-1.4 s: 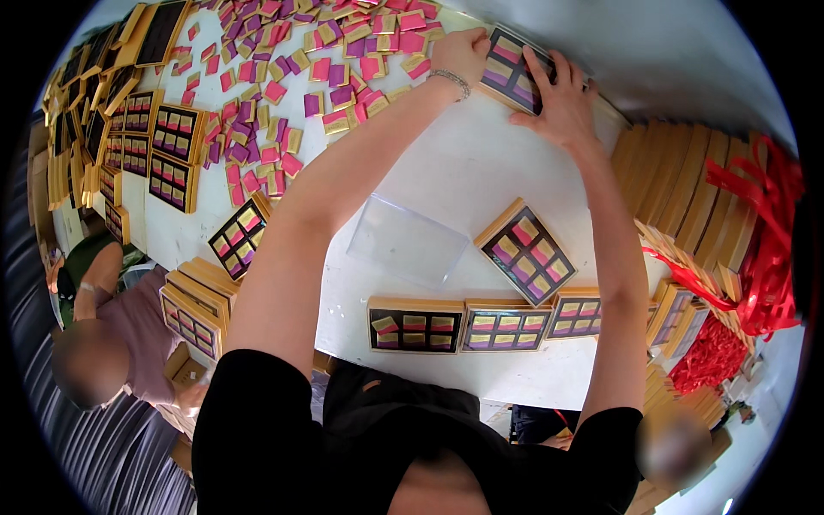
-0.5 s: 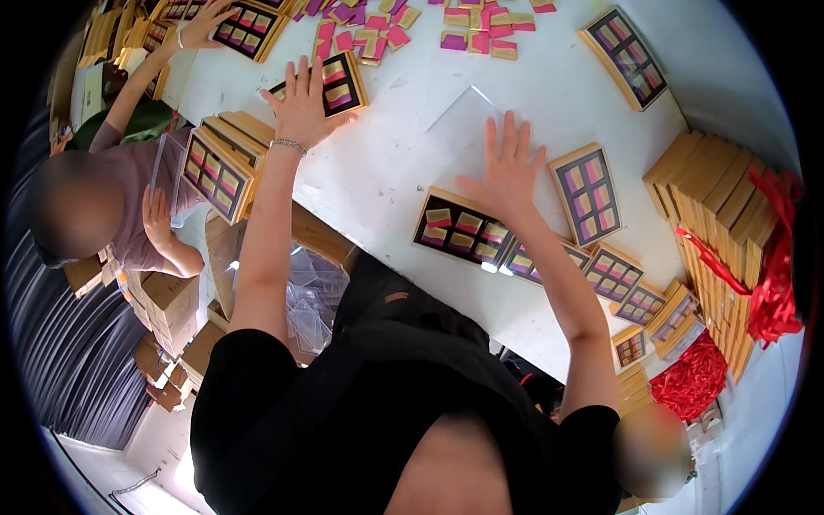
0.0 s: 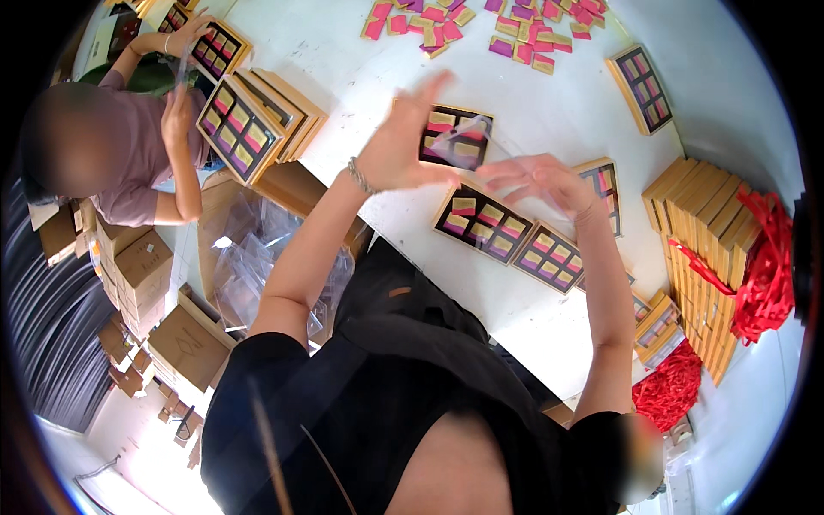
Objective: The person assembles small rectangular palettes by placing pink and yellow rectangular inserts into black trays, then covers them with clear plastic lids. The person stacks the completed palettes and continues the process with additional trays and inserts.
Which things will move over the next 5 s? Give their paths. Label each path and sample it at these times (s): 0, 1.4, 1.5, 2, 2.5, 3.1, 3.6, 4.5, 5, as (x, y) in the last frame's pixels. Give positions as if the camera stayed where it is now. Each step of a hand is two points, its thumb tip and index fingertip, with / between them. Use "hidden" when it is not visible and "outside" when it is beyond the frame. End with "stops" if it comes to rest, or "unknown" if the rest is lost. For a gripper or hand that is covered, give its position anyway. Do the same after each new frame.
gold palette with pink and purple inserts: (456, 138) (455, 117) (455, 117) (461, 120) (481, 226) (490, 301) (498, 305) stops
clear plastic lid: (496, 157) (455, 117) (455, 117) (461, 120) (480, 226) (490, 301) (498, 305) stops
left hand: (455, 175)/(451, 94) (418, 100)/(410, 93) (420, 99)/(412, 94) (417, 110)/(409, 94) (449, 212)/(424, 168) (438, 233)/(464, 175) (439, 225)/(454, 165) (462, 183)/(464, 165) (438, 164)/(437, 150)
right hand: (536, 166)/(495, 160) (463, 152)/(461, 100) (460, 151)/(459, 98) (458, 154)/(456, 103) (473, 258)/(483, 204) (485, 331)/(510, 294) (457, 234)/(469, 189) (457, 240)/(483, 195) (450, 230)/(469, 184)

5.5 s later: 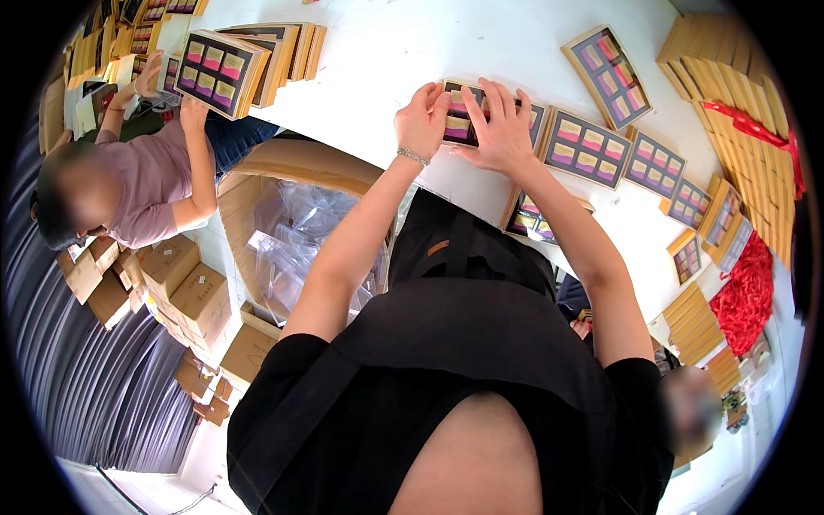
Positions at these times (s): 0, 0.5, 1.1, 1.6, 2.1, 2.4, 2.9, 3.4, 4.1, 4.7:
gold palette with pink and purple inserts: (543, 216) (543, 216) (543, 216) (523, 200) (572, 185) (586, 151) (611, 68) (661, 173) (686, 197) (697, 187)
clear plastic lid: (543, 216) (543, 216) (543, 216) (523, 200) (572, 185) (586, 151) (611, 68) (661, 173) (686, 197) (697, 187)
gold palette with pink and purple inserts: (492, 117) (493, 119) (488, 117) (585, 139) (585, 139) hidden hidden hidden hidden hidden
left hand: (447, 94)/(433, 86) (443, 93)/(435, 88) (451, 100)/(424, 88) (489, 183)/(477, 159) (548, 175)/(533, 151) (573, 143)/(569, 118) (590, 37)/(585, 36) (647, 166)/(643, 156) (675, 191)/(669, 171) (690, 157)/(681, 164)
right hand: (457, 149)/(463, 91) (458, 150)/(462, 89) (456, 143)/(460, 87) (557, 192)/(601, 171) (611, 195)/(627, 191) (618, 168)/(604, 161) (641, 109)/(621, 94) (695, 195)/(677, 175) (706, 233)/(696, 202) (721, 236)/(697, 207)

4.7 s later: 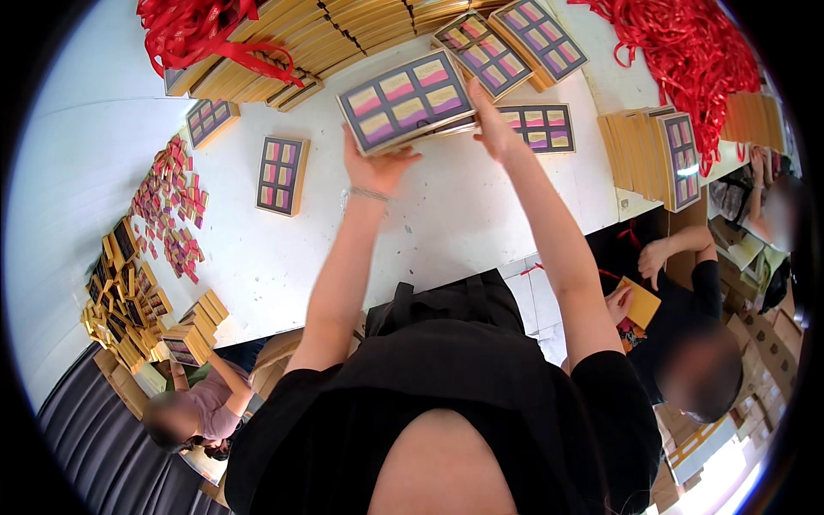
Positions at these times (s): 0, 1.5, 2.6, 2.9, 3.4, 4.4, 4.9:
gold palette with pink and purple inserts: (211, 120) (211, 120) (211, 120) (211, 120) (211, 120) (211, 124) (380, 120)
gold palette with pink and purple inserts: (406, 102) (409, 58) (489, 52) (495, 35) (480, 27) (470, 19) (470, 19)
clear plastic lid: (406, 102) (408, 61) (487, 56) (491, 40) (491, 29) hidden hidden
stack of filled gold palettes: (538, 39) (538, 39) (558, 22) (566, 23) (559, 17) (545, 20) (545, 20)
left hand: (345, 121)/(385, 111) (387, 61)/(398, 57) (474, 57)/(457, 51) (476, 39)/(460, 35) (466, 25)/(448, 21) (202, 139)/(186, 144) (351, 199)/(314, 129)
right hand: (475, 79)/(466, 90) (554, 78)/(543, 86) (599, 52)/(587, 75) (603, 39)/(574, 44) (580, 28)/(563, 30) (205, 123)/(225, 110) (399, 159)/(425, 108)

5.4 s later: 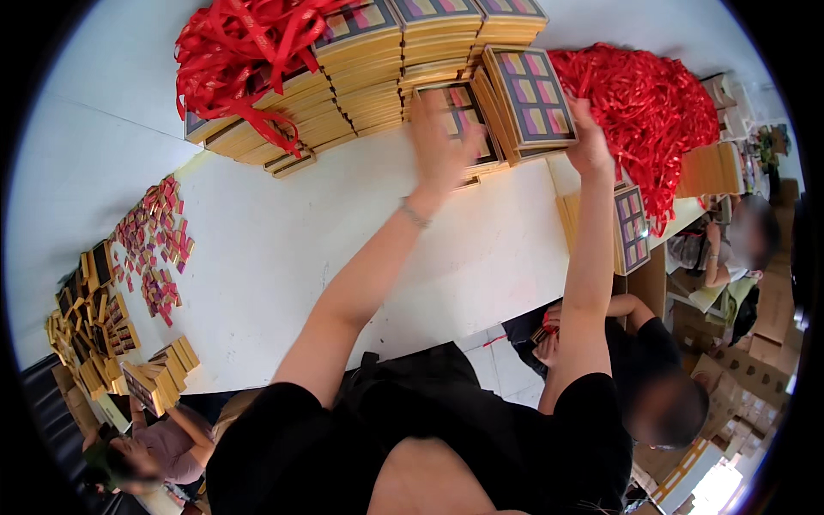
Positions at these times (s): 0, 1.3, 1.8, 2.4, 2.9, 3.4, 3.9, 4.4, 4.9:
stack of filled gold palettes: (157, 376) (157, 376) (157, 376) (157, 376) (157, 376) (158, 380) (222, 324) (389, 164) (417, 130)
left hand: (477, 126)/(433, 99) (414, 123)/(421, 126) (283, 319)/(280, 313) (307, 398)/(308, 393) (239, 433)/(245, 418) (178, 399)/(177, 381) (224, 336)/(233, 319) (332, 181)/(367, 176) (409, 162)/(366, 127)
right hand: (582, 106)/(559, 104) (551, 133)/(539, 131) (473, 198)/(485, 190) (283, 293)/(271, 273) (245, 304)/(234, 283) (158, 363)/(173, 367) (243, 312)/(253, 298) (410, 194)/(404, 186) (482, 155)/(476, 140)

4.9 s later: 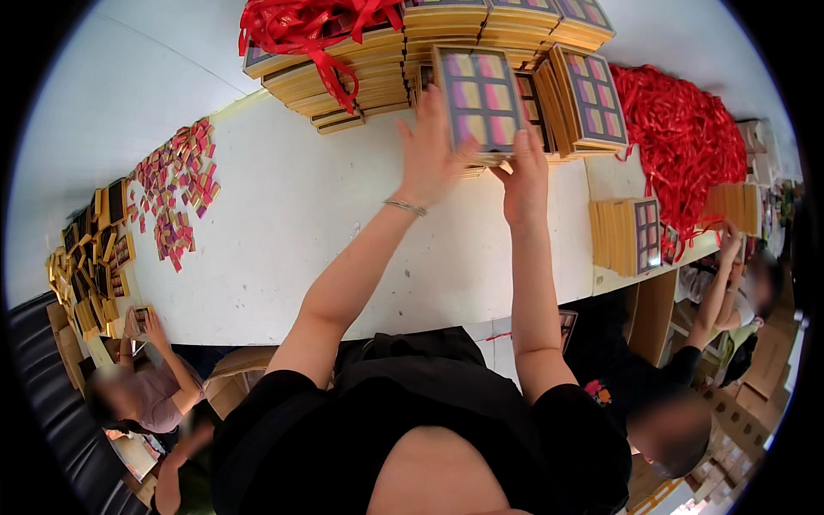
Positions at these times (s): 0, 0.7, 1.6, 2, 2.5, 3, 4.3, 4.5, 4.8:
stack of filled gold palettes: (478, 106) (479, 125) (465, 111) (447, 113) (441, 116) (454, 106) (447, 120) stops
left hand: (466, 134)/(425, 95) (486, 170)/(480, 119) (456, 113)/(405, 80) (505, 107)/(461, 69) (388, 116)/(414, 118) (400, 127)/(426, 118) (364, 398)/(357, 395) (334, 396)/(313, 400) (330, 392)/(323, 391)
right hand: (537, 140)/(530, 127) (555, 117)/(573, 117) (614, 131)/(624, 134) (621, 137)/(619, 135) (585, 155)/(559, 132) (522, 136)/(488, 125) outside outside (311, 319)/(308, 326)

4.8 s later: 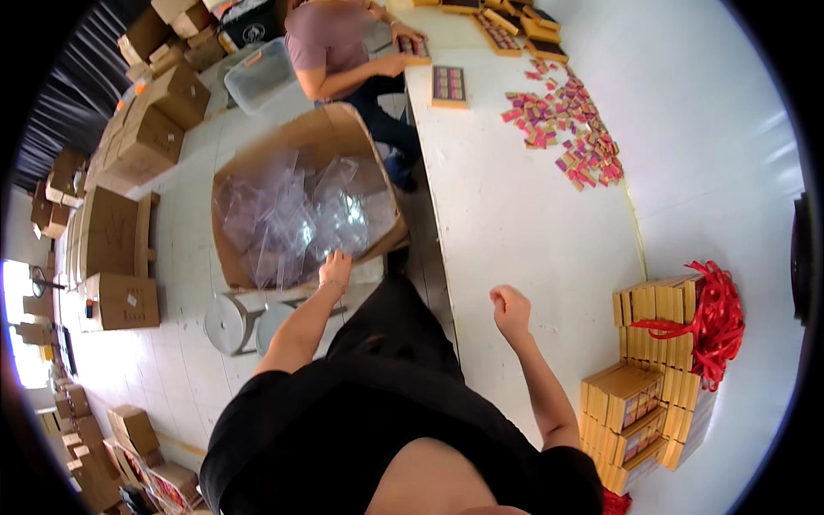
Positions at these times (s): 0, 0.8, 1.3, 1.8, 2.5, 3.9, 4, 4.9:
empty black and gold tray: (547, 49) (547, 49) (547, 49) (559, 56) (526, 195) (530, 159) stops
empty black and gold tray: hidden hidden hidden hidden (557, 46) hidden hidden (529, 181)
empty black and gold tray: hidden hidden (503, 23) (503, 23) hidden (508, 26) (504, 27) (521, 122)
empty black and gold tray: hidden hidden (544, 15) (544, 15) (544, 15) (544, 15) (543, 22) (516, 216)
empty black and gold tray: hidden hidden hidden hidden hidden (537, 36) (533, 35) (510, 186)
left hand: (345, 271)/(344, 262) (380, 177)/(387, 166) (532, 74)/(527, 60) (549, 75)/(543, 60) (541, 49)/(549, 59) (504, 43)/(515, 26) (502, 41)/(513, 29) (506, 140)/(518, 145)
right hand: (499, 300)/(494, 297) (510, 314)/(507, 308) (523, 201)/(520, 191) (555, 92)/(564, 100) (535, 231)/(532, 225) (555, 51)/(557, 63) (549, 38)/(548, 51) (511, 265)/(507, 264)

